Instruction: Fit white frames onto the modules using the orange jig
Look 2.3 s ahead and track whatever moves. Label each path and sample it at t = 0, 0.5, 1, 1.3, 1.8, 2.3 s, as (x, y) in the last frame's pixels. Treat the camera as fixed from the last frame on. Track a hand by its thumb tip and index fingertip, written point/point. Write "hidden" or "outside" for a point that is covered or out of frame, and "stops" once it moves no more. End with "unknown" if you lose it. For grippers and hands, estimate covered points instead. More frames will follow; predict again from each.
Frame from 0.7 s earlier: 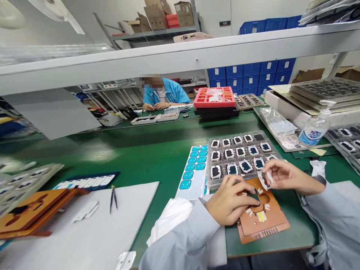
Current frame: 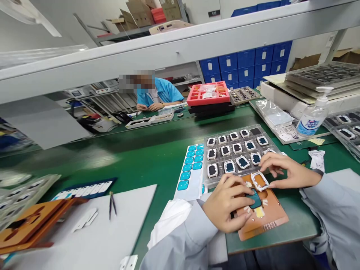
dark teal module with blue backing: (254, 200) (251, 199) (254, 199) (253, 199) (255, 197) (257, 189)
white plastic frame: (259, 181) (258, 191) (252, 196) (253, 196) (258, 195) (261, 189)
left hand: (251, 214)/(257, 206) (255, 210)/(249, 194) (260, 210)/(249, 188) (260, 210)/(248, 191) (264, 219)/(258, 178) (250, 191)/(251, 188)
right hand: (268, 187)/(262, 175) (265, 196)/(257, 190) (261, 205)/(254, 196) (260, 206)/(255, 199) (259, 204)/(258, 185) (262, 203)/(256, 178)

